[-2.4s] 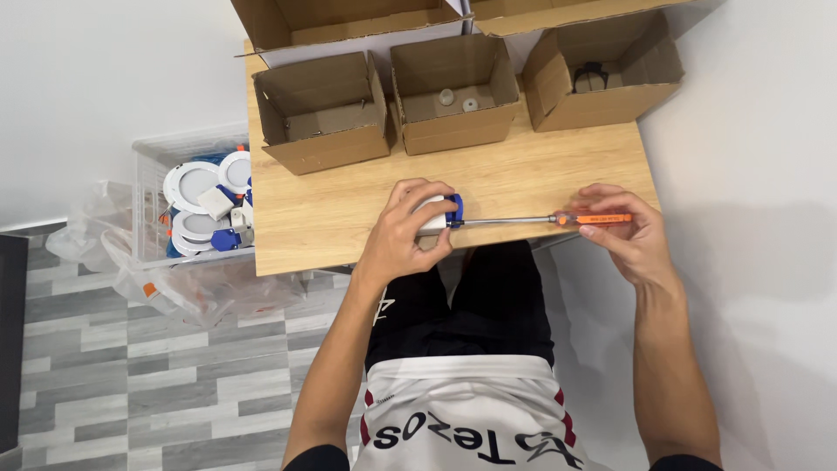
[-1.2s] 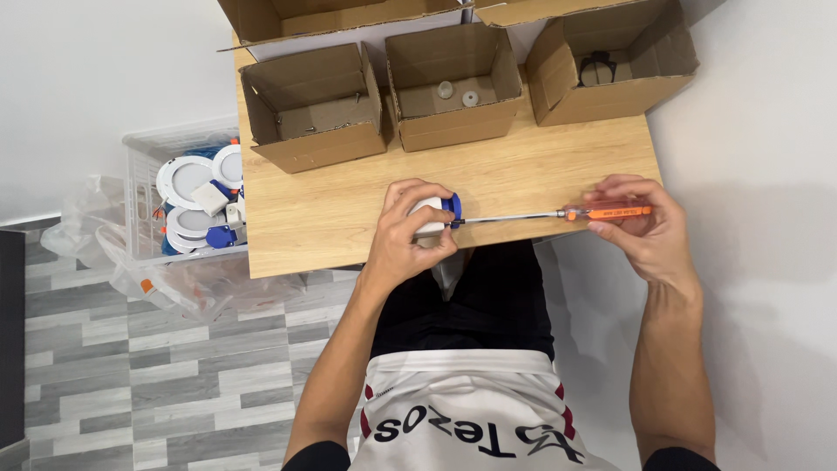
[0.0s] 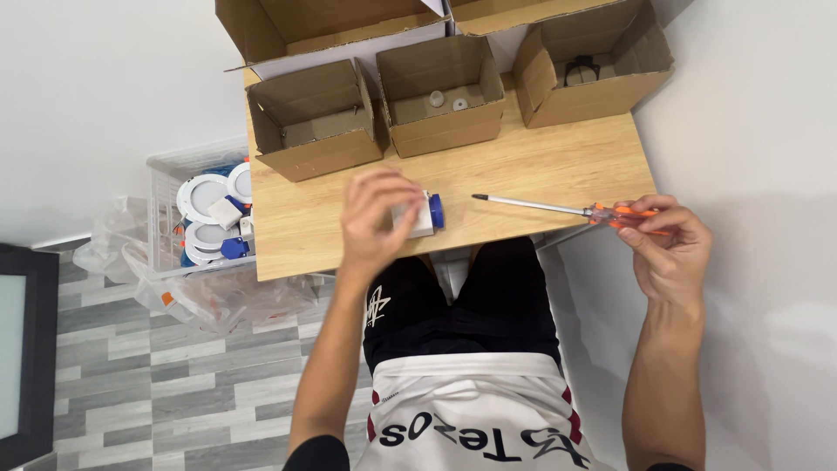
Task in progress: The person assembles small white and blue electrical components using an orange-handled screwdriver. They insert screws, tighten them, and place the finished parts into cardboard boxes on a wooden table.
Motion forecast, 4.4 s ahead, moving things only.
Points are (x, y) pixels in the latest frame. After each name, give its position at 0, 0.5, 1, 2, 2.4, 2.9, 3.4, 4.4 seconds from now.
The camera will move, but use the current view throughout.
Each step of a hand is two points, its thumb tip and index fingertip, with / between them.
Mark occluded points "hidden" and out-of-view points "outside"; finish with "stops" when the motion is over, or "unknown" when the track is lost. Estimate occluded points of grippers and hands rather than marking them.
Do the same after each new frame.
orange-handled screwdriver: (595, 213) (582, 214) (575, 211) (563, 220) (560, 222) (555, 221) (552, 223) (554, 228)
small metal screw: (426, 194) (344, 107) hidden hidden hidden hidden hidden hidden
left hand: (423, 200)/(419, 196) (339, 105)/(333, 112) (439, 235)/(421, 194) (444, 233)/(442, 212) stops
right hand: (622, 234)/(645, 231) (611, 234)/(629, 241) (620, 212)/(628, 203) (606, 212)/(615, 211) (602, 208)/(605, 213) (589, 222)/(595, 215) (592, 223)/(579, 204) (586, 216)/(581, 223)

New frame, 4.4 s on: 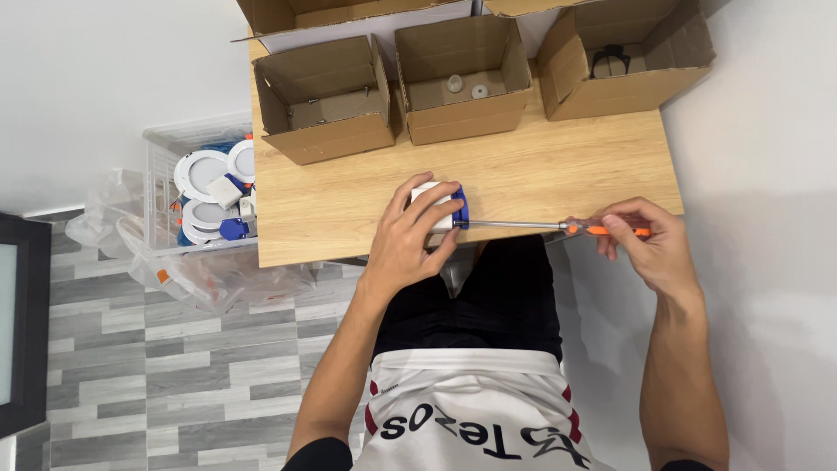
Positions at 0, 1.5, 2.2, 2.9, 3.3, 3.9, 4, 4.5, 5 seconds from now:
orange-handled screwdriver: (572, 226) (572, 221) (572, 225) (571, 224) (572, 227) (575, 226) (579, 227) (598, 234) (632, 227)
left hand: (457, 223)/(461, 206) (457, 223)/(461, 205) (456, 222)/(460, 205) (457, 222)/(459, 207) (457, 222)/(460, 206) (455, 222)/(460, 207) (458, 219)/(460, 209) (461, 222)/(456, 221) (427, 198)/(423, 197)
right hand: (607, 216)/(602, 223) (606, 235)/(615, 220) (613, 226)/(614, 209) (607, 234)/(616, 221) (611, 221)/(604, 210) (606, 226)/(608, 208) (615, 218)/(613, 219) (624, 234)/(634, 226) (646, 220)/(657, 214)

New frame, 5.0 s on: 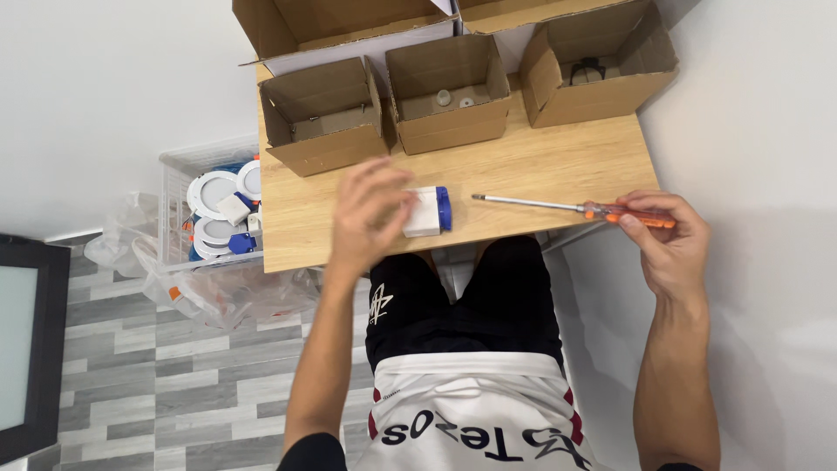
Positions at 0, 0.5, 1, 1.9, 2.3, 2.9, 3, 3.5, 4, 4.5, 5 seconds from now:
orange-handled screwdriver: (588, 209) (570, 201) (516, 189) (503, 184) (503, 184) (503, 184) (503, 184) (503, 184) (499, 188) (523, 238) (503, 265)
white socket housing: (421, 212) (421, 212) (422, 211) (409, 196) (406, 192) (388, 178) stops
blue socket with flip lid: (443, 209) (443, 209) (446, 209) (456, 212) (459, 209) (466, 203) (469, 203) (466, 190) (458, 190) (454, 186) (449, 191)
left hand: (415, 200)/(412, 200) (344, 103)/(329, 107) (431, 195)/(430, 186) (405, 181)/(410, 174) (428, 190)/(417, 165) (487, 219)/(464, 176) (491, 215)/(470, 177) (483, 208)/(455, 171) (473, 210)/(450, 156) (458, 207)/(446, 157) (463, 216)/(454, 162)
right hand: (623, 216)/(633, 209) (583, 206)/(595, 189) (530, 197)/(536, 184) (458, 239)/(455, 184) (462, 236)/(458, 182) (466, 227)/(480, 177) (467, 226)/(484, 174) (474, 213)/(488, 169) (504, 189)/(509, 173) (537, 261)/(528, 229) (512, 292)/(501, 260)

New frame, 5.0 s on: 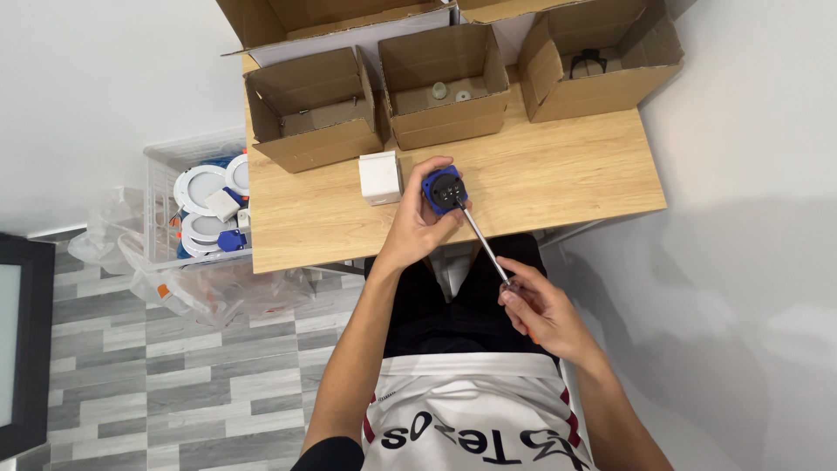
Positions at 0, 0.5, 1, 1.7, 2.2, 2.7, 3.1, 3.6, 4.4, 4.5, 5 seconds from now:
orange-handled screwdriver: (504, 277) (505, 272) (502, 278) (496, 274) (494, 273) (488, 255) (488, 257) (486, 267) (477, 246) (476, 246) (484, 280)
left hand: (460, 216)/(450, 160) (464, 216)/(455, 169) (462, 214)/(467, 186) (461, 213)/(462, 188) (460, 207)/(459, 180) stops
right hand: (509, 295)/(498, 261) (507, 293)/(497, 258) (511, 293)/(494, 263) (502, 292)/(488, 261) (503, 293)/(490, 263) (497, 279)/(487, 249) (495, 281)/(487, 249) (496, 284)/(483, 255) (494, 284)/(486, 254) (494, 284)/(486, 254) (497, 284)/(477, 261)

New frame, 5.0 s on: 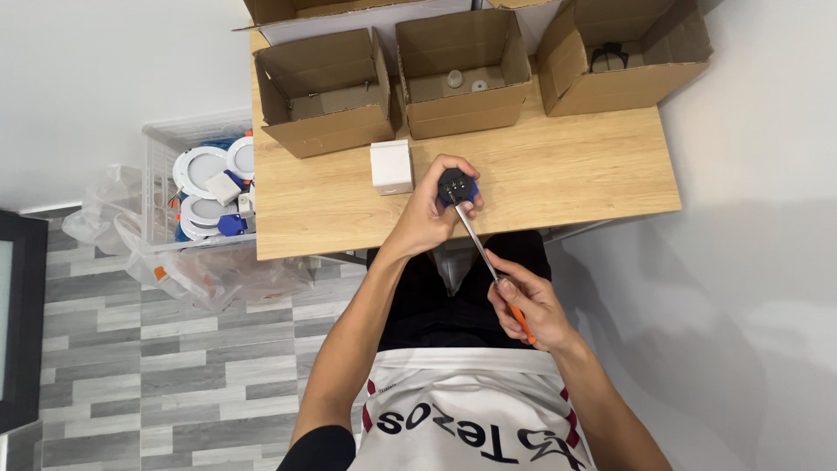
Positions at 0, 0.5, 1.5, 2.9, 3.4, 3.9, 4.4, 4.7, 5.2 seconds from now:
orange-handled screwdriver: (497, 277) (546, 253) (513, 179) stops
blue socket with flip lid: (456, 187) (455, 195) (456, 240) (473, 249) (482, 251) (483, 253) (485, 259) (486, 273) (477, 305)
left hand: (470, 202)/(473, 175) (470, 207)/(470, 167) (470, 269)/(445, 209) (452, 263)/(460, 217) (464, 271)/(473, 229) (465, 278)/(475, 235) (466, 287)/(475, 240) (466, 300)/(476, 252) (454, 320)/(465, 270)
right hand: (506, 282)/(487, 257) (557, 271)/(546, 244) (523, 194)/(517, 181) (471, 279)/(481, 221) (497, 216)/(493, 234) (507, 199)/(494, 217) (509, 202)/(495, 220) (512, 220)/(495, 231) (500, 296)/(493, 262)

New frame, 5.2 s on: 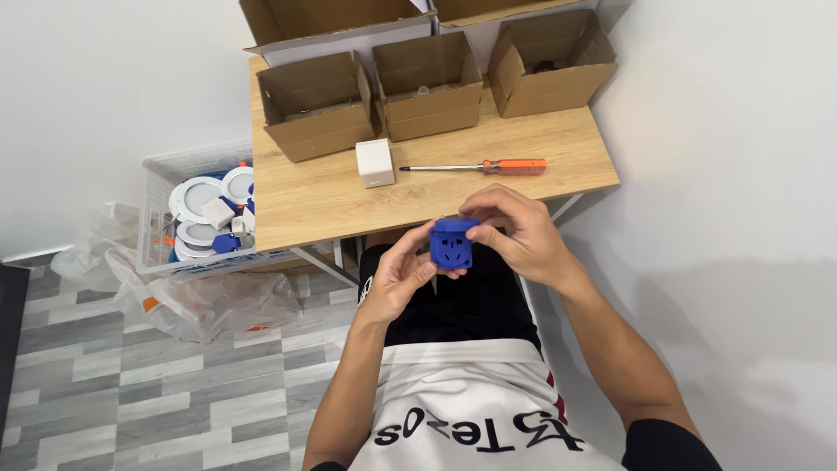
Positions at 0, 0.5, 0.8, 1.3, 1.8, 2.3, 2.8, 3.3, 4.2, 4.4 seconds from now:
blue socket with flip lid: (451, 245) (450, 241) (452, 204) (416, 112) outside outside outside outside outside outside
left hand: (434, 263)/(440, 220) (430, 261)/(436, 217) (432, 226)/(434, 179) (397, 142)/(395, 87) outside outside outside outside outside outside
right hand: (468, 227)/(461, 205) (462, 238)/(458, 206) (463, 210)/(459, 175) (427, 139)/(432, 88) outside outside outside outside outside outside

